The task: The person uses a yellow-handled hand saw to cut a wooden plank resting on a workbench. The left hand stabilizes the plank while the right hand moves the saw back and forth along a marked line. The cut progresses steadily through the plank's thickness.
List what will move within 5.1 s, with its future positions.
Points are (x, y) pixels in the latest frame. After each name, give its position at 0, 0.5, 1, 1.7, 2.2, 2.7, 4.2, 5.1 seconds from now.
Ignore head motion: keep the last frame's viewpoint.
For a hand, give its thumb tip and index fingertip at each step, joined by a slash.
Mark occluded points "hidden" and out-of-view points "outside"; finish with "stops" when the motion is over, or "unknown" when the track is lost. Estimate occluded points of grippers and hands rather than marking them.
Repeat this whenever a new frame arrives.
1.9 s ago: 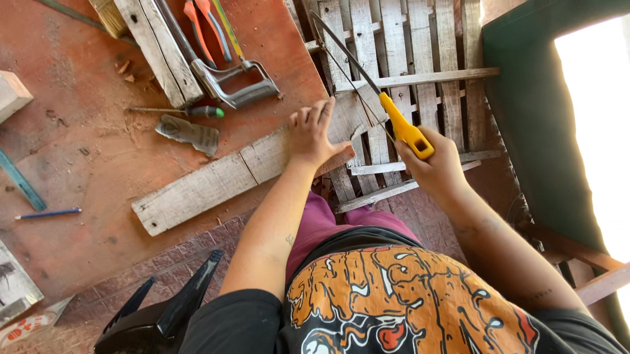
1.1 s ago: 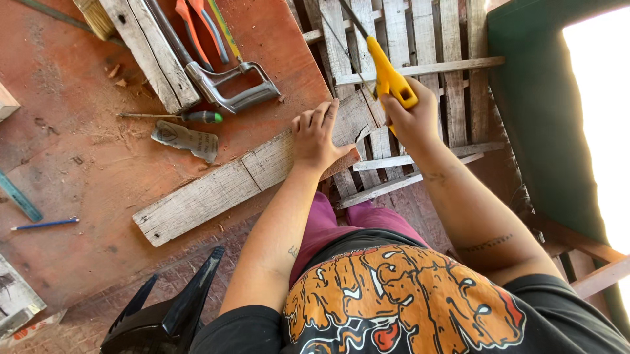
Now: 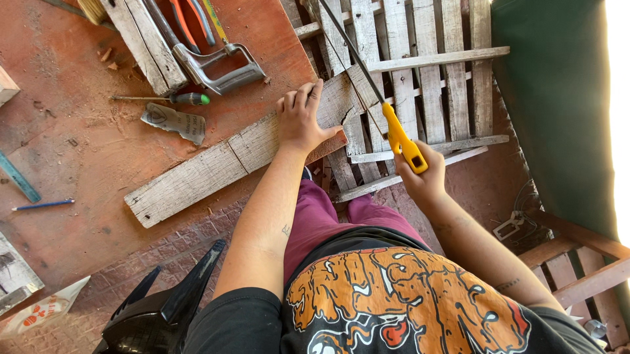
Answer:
yellow-handled hand saw: (384, 105) (393, 119) (395, 131) (393, 131) (375, 97) (376, 87) (391, 134) (362, 83)
right hand: (398, 157)/(400, 160) (401, 169)/(406, 176) (403, 180)/(408, 187) (404, 175)/(410, 188) (385, 139)/(391, 151) (388, 136)/(392, 143) (406, 184)/(411, 185) (377, 130)/(379, 134)

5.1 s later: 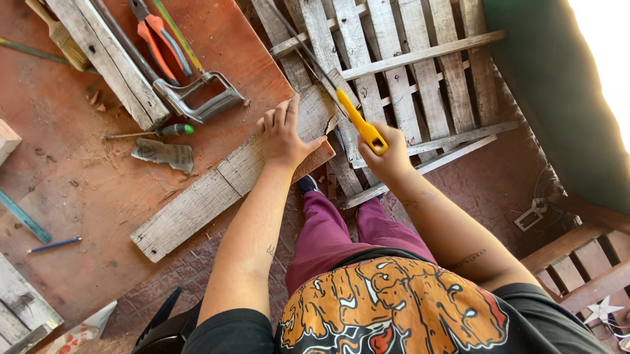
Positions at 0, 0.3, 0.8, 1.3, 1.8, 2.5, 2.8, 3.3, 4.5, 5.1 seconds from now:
yellow-handled hand saw: (340, 94) (377, 139) (377, 144) (376, 150) (375, 145) (361, 114) (380, 138) (377, 135) (318, 44) (343, 79)
right hand: (361, 139)/(363, 143) (396, 186)/(400, 187) (398, 192)/(402, 191) (394, 194)/(398, 190) (395, 185)/(395, 184) (380, 154)/(387, 164) (399, 176)/(413, 190) (396, 182)/(401, 187) (344, 90)/(339, 82) (356, 135)/(360, 138)

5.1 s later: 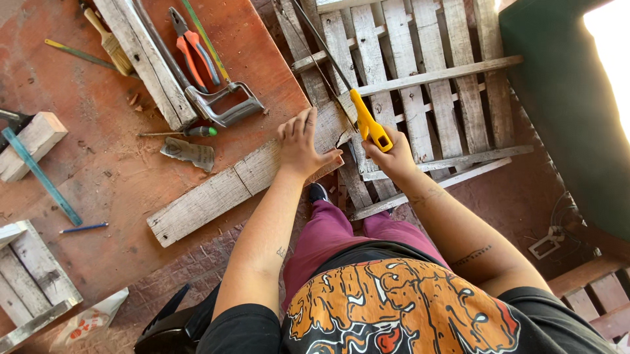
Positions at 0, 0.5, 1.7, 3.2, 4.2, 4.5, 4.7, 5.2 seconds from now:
yellow-handled hand saw: (353, 94) (349, 96) (380, 163) (383, 148) (346, 93) (361, 108) (365, 118) (362, 121)
left hand: (340, 151)/(316, 109) (345, 149)/(335, 103) (341, 148)/(333, 101) (344, 147)/(333, 102) (343, 140)/(326, 97) (347, 154)/(335, 110) (348, 158)/(340, 114) (347, 158)/(340, 114)
right hand: (363, 146)/(366, 148) (362, 150)/(364, 151) (394, 210)/(405, 220) (394, 203)/(398, 209) (363, 139)/(367, 151) (370, 158)/(374, 165) (372, 171)/(375, 179) (373, 172)/(374, 179)

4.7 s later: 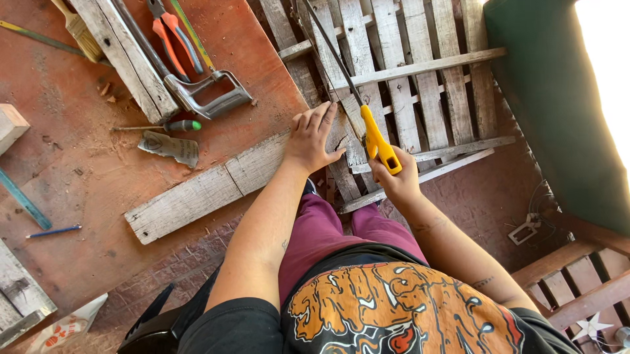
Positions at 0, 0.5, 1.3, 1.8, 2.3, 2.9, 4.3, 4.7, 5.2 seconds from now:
yellow-handled hand saw: (363, 108) (360, 111) (352, 92) (375, 115) (382, 126) (363, 101) (379, 127) (387, 131) (361, 86)
left hand: (343, 150)/(335, 104) (341, 151)/(335, 104) (343, 139)/(328, 95) (343, 143)/(330, 97) (343, 142)/(331, 96) (343, 142)/(332, 96) (312, 135)/(300, 111) (329, 163)/(315, 119) (327, 160)/(315, 119)
right hand: (370, 163)/(374, 173) (371, 165)/(372, 172) (371, 143)/(372, 152) (392, 170)/(394, 177) (402, 183)/(405, 192) (382, 159)/(383, 167) (390, 186)/(391, 186) (395, 185)/(396, 191) (368, 138)/(372, 146)

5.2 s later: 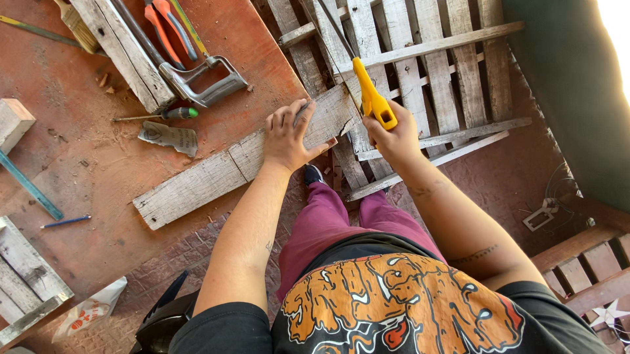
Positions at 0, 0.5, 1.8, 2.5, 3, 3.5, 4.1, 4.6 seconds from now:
yellow-handled hand saw: (356, 65) (369, 93) (393, 150) (375, 121) (401, 158) (389, 133) (377, 124) (380, 106)
left hand: (327, 145)/(312, 103) (328, 145)/(313, 103) (324, 142)/(312, 103) (322, 142)/(309, 103) (322, 137)/(309, 99) (318, 132)/(302, 95) stops
right hand: (366, 120)/(370, 128) (374, 152)/(378, 154) (399, 196)/(401, 201) (381, 172)/(387, 178) (406, 206)/(409, 215) (399, 184)/(402, 190) (387, 171)/(390, 175) (387, 157)/(389, 165)

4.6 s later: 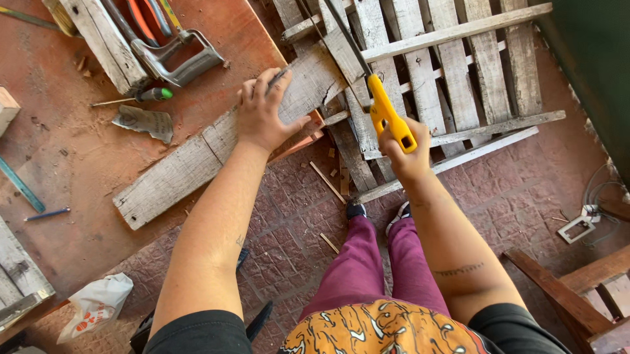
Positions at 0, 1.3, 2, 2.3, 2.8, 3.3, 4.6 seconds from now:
yellow-handled hand saw: (372, 80) (396, 145) (342, 56) (349, 19) (338, 10) (346, 47) outside
right hand: (381, 142)/(384, 152) (404, 196)/(405, 201) (357, 125)/(363, 133) (364, 88)/(367, 102) (353, 82)/(361, 91) (357, 122)/(363, 122) (308, 22)/(316, 26)

